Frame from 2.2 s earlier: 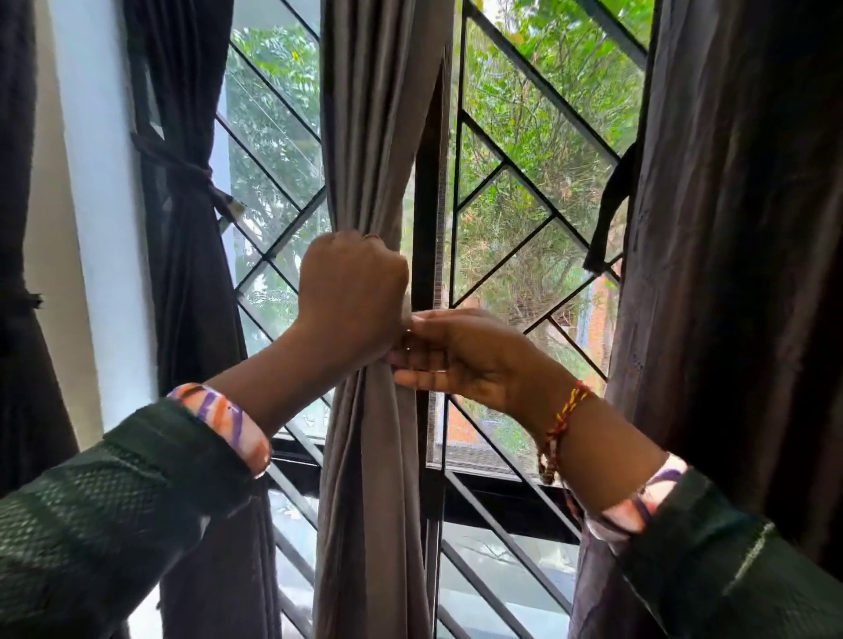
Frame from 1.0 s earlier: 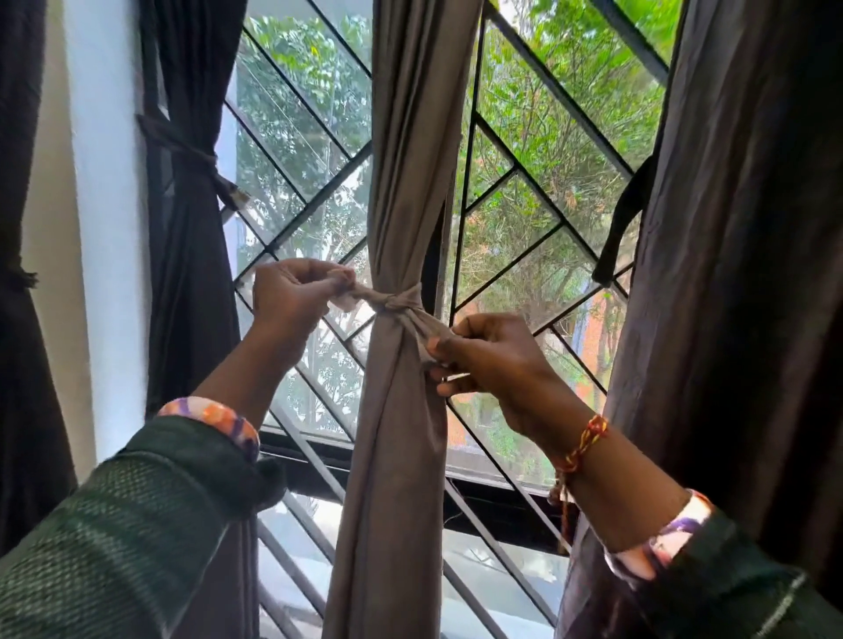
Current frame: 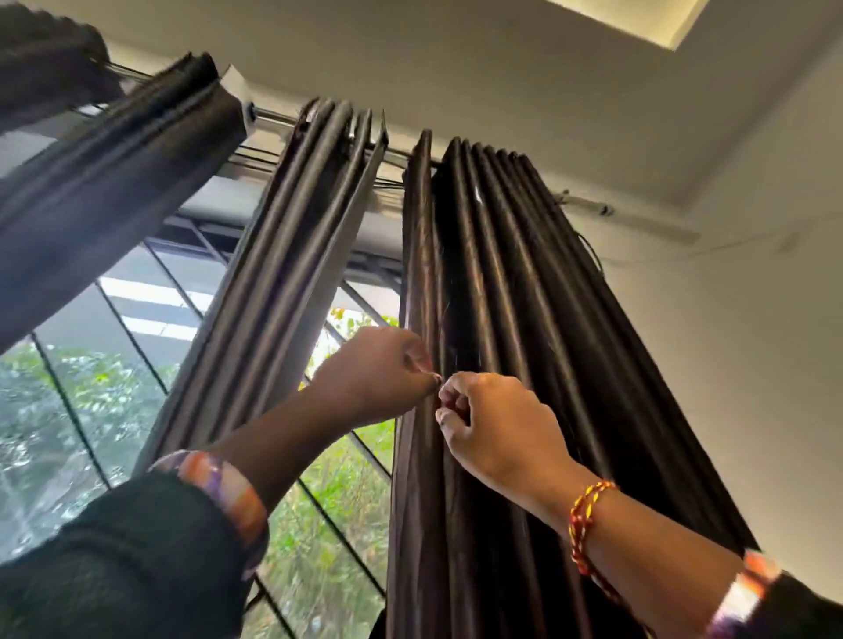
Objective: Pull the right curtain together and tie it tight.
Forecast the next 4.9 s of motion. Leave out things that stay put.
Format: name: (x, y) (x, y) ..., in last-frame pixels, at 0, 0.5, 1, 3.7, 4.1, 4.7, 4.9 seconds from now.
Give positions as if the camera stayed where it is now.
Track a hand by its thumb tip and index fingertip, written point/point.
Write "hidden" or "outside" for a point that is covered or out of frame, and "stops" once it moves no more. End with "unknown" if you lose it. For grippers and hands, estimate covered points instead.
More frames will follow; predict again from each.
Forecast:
grey curtain: (270, 283) (270, 283) (270, 283) (155, 338) (232, 276) stops
dark brown curtain: (454, 369) (441, 364) (454, 364) (462, 323) (462, 323) (454, 380) (445, 377)
left hand: (433, 373)/(429, 370) (401, 355)/(412, 369) (429, 381)/(429, 318) unknown
right hand: (433, 400)/(435, 391) (398, 339)/(426, 347) (479, 366)/(510, 354) outside/(73, 347) (322, 345)/(332, 304) (490, 400)/(480, 392) (455, 390)/(442, 387)

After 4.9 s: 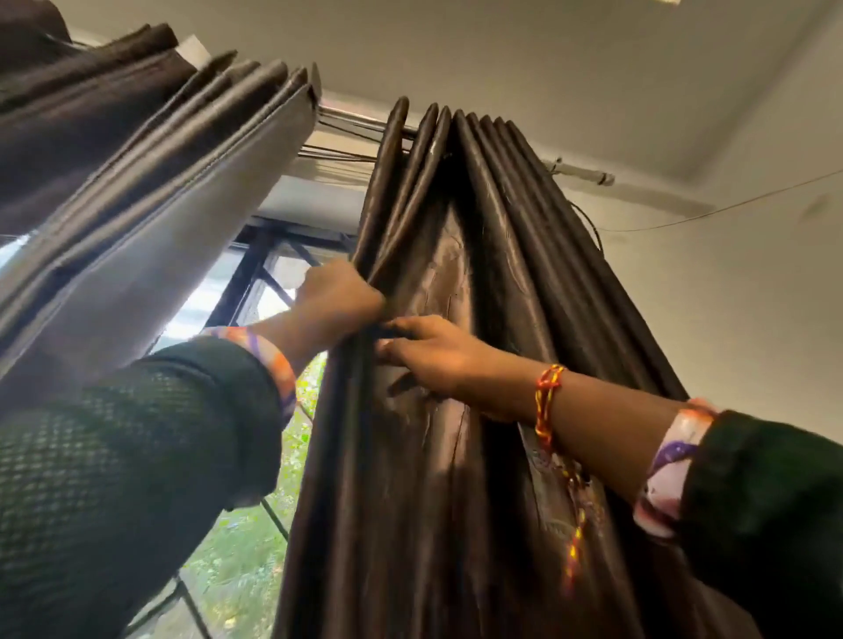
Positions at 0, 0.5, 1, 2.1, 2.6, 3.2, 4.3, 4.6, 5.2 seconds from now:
dark brown curtain: (415, 356) (332, 337) (286, 304) (399, 332) (501, 323) (342, 385) outside outside outside
left hand: (368, 299)/(352, 291) (199, 222)/(174, 211) (214, 196)/(195, 188) (375, 271)/(372, 275) (506, 235)/(499, 238) (332, 396)/(318, 392) outside outside unknown
right hand: (381, 347)/(373, 348) (434, 310)/(476, 301) (242, 233)/(242, 224) (366, 299)/(361, 289) (526, 283)/(493, 262) (332, 419)/(325, 382) outside outside outside

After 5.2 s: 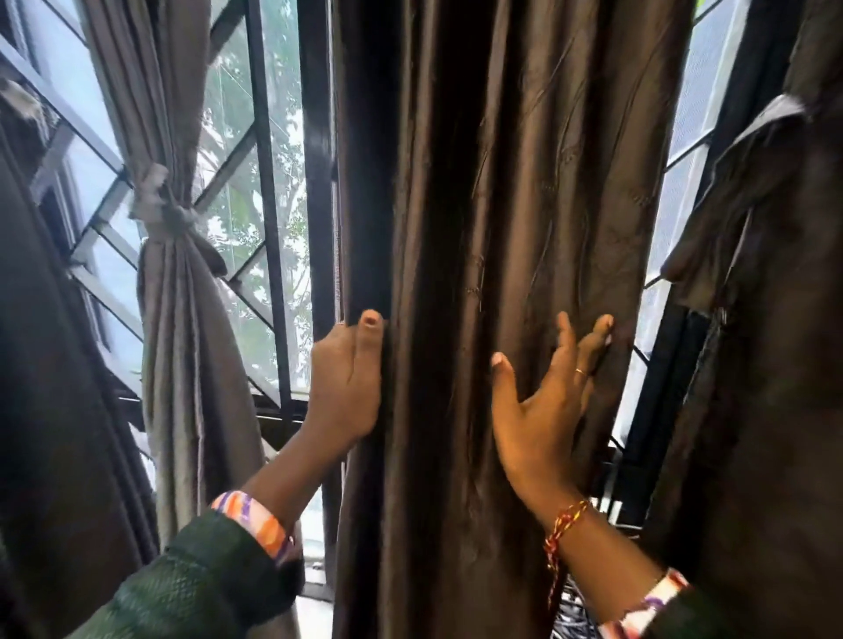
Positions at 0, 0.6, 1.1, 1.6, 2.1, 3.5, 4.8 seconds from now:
dark brown curtain: (487, 303) (383, 331) (414, 362) (431, 392) (417, 407) (377, 386) (433, 45)
left hand: (377, 302)/(399, 355) (190, 378)/(209, 340) (343, 363)/(299, 427) (321, 398)/(318, 431) (324, 387)/(320, 408) (341, 436)/(315, 346) (451, 112)/(440, 99)
right hand: (494, 354)/(557, 309) (338, 425)/(413, 348) (304, 451)/(365, 344) (392, 504)/(406, 402) (366, 473)/(408, 366) (336, 499)/(391, 402) (451, 222)/(405, 60)

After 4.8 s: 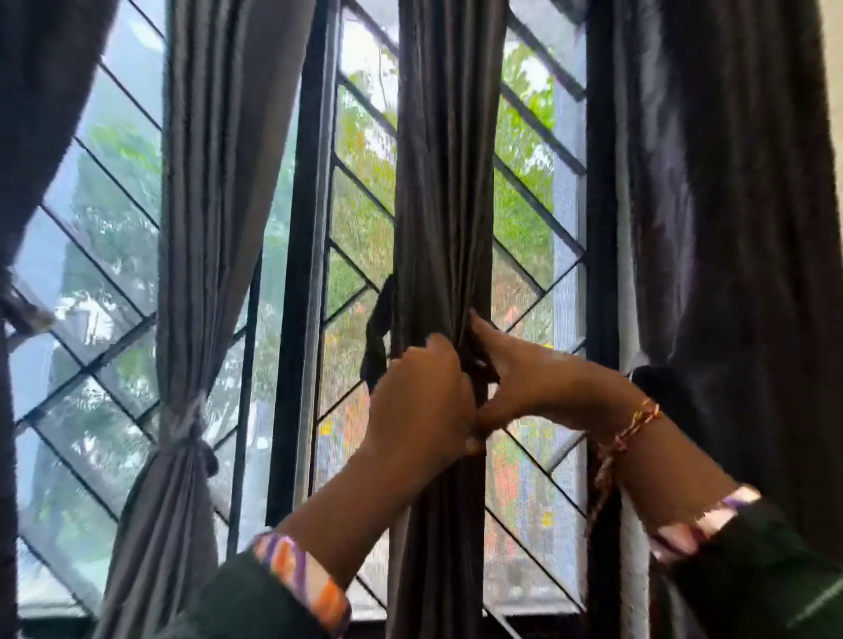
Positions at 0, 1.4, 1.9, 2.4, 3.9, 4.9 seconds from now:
dark brown curtain: (441, 329) (426, 196) (454, 218) (439, 232) (387, 239) (435, 237)
dark fabric tieback: (378, 329) (357, 323) (369, 300) (337, 307) (364, 243) (463, 266)
left hand: (454, 366)/(442, 353) (425, 257)/(423, 275) (443, 261)/(447, 293) (412, 261)/(411, 292) (362, 297)/(382, 270) (465, 244)/(499, 247)
right hand: (463, 440)/(425, 337) (350, 366)/(377, 319) unknown

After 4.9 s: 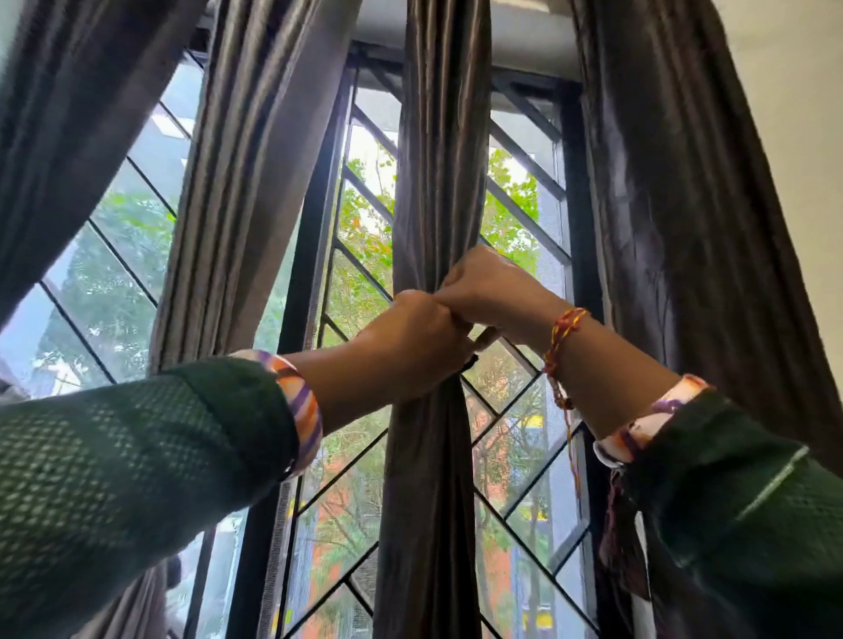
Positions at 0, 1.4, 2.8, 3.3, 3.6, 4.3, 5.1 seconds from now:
dark brown curtain: (435, 323) (395, 332) (373, 365) (424, 167) stops
dark fabric tieback: (464, 353) (419, 316) (366, 355) (392, 377) stops
dark brown curtain: (692, 264) (692, 264) (692, 264) (692, 264) (692, 264) (806, 186) (633, 100)
left hand: (465, 332)/(498, 334) (407, 329)/(395, 305) (333, 319)/(334, 330) (381, 237)/(367, 240) (541, 84)/(534, 92) (732, 179)/(631, 156) (495, 98)/(499, 94)
right hand: (437, 306)/(440, 317) (413, 296)/(417, 317) (392, 379)/(415, 387) (429, 286)/(433, 292) (522, 116)/(531, 134) (722, 189)/(731, 199) (504, 66)/(495, 64)

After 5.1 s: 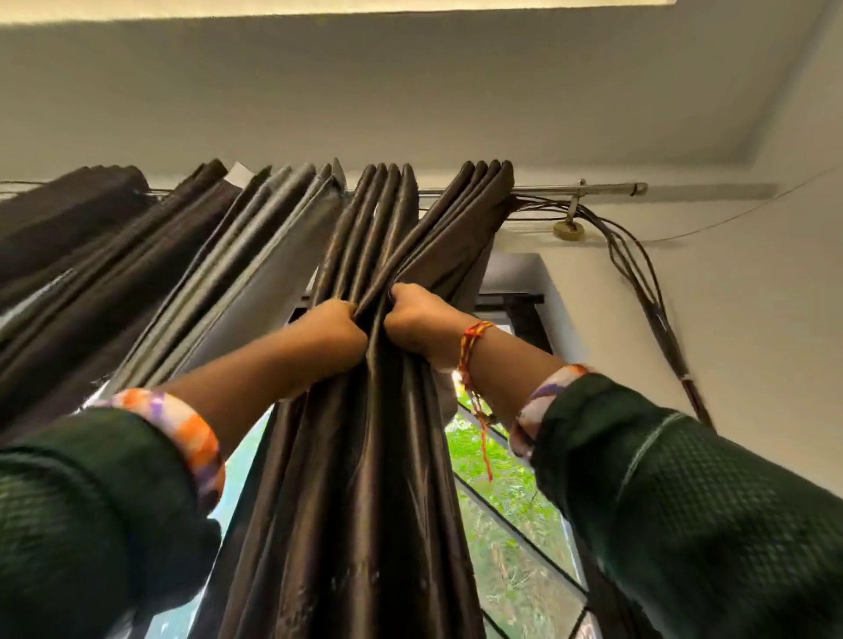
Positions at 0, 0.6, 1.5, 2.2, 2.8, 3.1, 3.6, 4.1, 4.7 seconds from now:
dark brown curtain: (382, 369) (588, 378) outside (829, 606) outside outside outside outside outside
left hand: (364, 346)/(377, 339) (558, 361)/(527, 305) (807, 312)/(743, 279) outside/(758, 485) outside unknown
right hand: (374, 317)/(376, 313) (541, 351)/(516, 343) (830, 335)/(757, 308) outside/(760, 492) outside unknown

